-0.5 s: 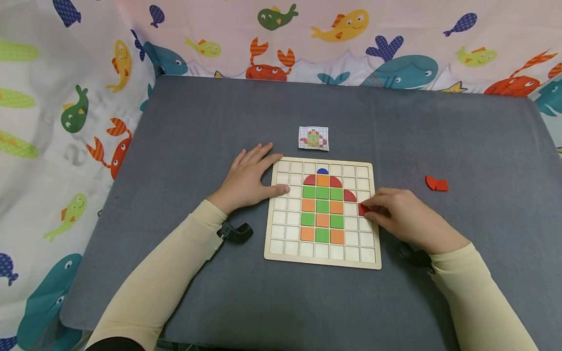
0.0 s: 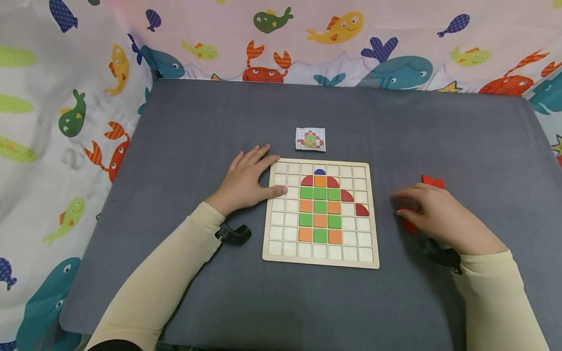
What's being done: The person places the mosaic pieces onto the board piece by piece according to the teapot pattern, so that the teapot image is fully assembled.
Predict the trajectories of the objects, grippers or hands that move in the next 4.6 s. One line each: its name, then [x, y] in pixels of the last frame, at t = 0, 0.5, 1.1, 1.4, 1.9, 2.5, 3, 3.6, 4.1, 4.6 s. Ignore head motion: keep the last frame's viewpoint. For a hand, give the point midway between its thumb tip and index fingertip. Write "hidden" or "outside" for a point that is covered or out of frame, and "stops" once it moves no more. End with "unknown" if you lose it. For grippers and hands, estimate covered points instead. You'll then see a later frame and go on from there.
red quarter-circle tile: hidden [399, 212] [386, 213] [370, 222] [364, 224] stops
red quarter-circle tile: [410, 227] [410, 227] [410, 227] [410, 227] [410, 227] [410, 227] [410, 227] [399, 227] [373, 228] [350, 237]
right hand: [393, 206] [398, 215] [389, 216] [374, 223] [367, 224] [363, 223] [399, 215] [398, 230] [369, 230] [350, 237]

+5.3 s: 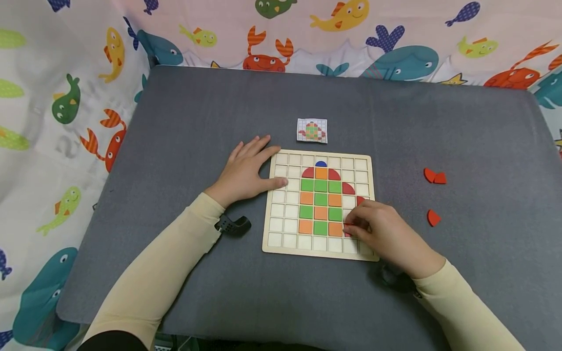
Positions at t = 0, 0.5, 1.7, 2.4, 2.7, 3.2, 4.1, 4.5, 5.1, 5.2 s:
red quarter-circle tile: [433, 217] [433, 217] [431, 215] [378, 196] [348, 190] [305, 194] [292, 196] stops
right hand: [346, 230] [347, 233] [421, 215] [379, 196] [354, 194] [308, 193] [296, 204] [293, 203] [350, 167] [364, 163]

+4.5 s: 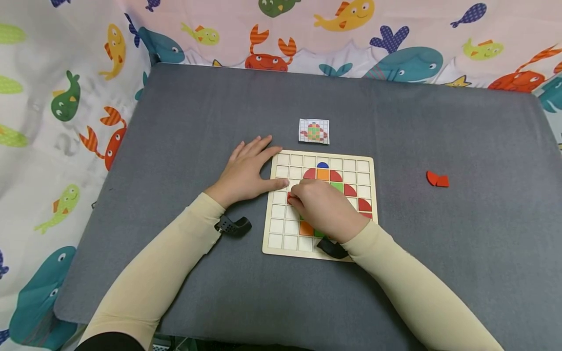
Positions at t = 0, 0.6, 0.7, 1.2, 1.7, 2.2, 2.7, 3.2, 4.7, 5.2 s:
red quarter-circle tile: [431, 178] [431, 178] [431, 178] [430, 176] [428, 174] [400, 162] [333, 178] [283, 197] stops
right hand: [294, 204] [352, 168] [367, 165] [412, 166] [425, 177] [394, 170] [338, 180] [287, 196] [336, 183] [394, 171]

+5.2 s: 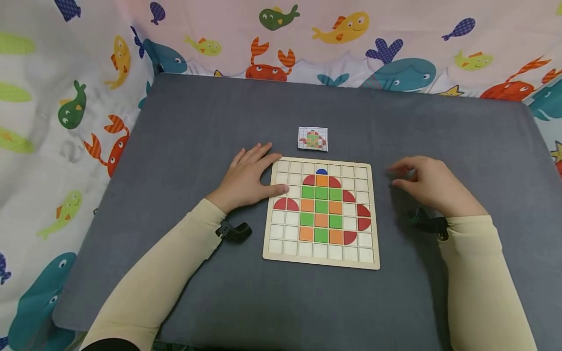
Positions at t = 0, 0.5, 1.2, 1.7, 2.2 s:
red quarter-circle tile: hidden hidden [398, 183] [314, 203] [290, 215]
right hand: [391, 177] [432, 180] [390, 189] [314, 205] [294, 219]

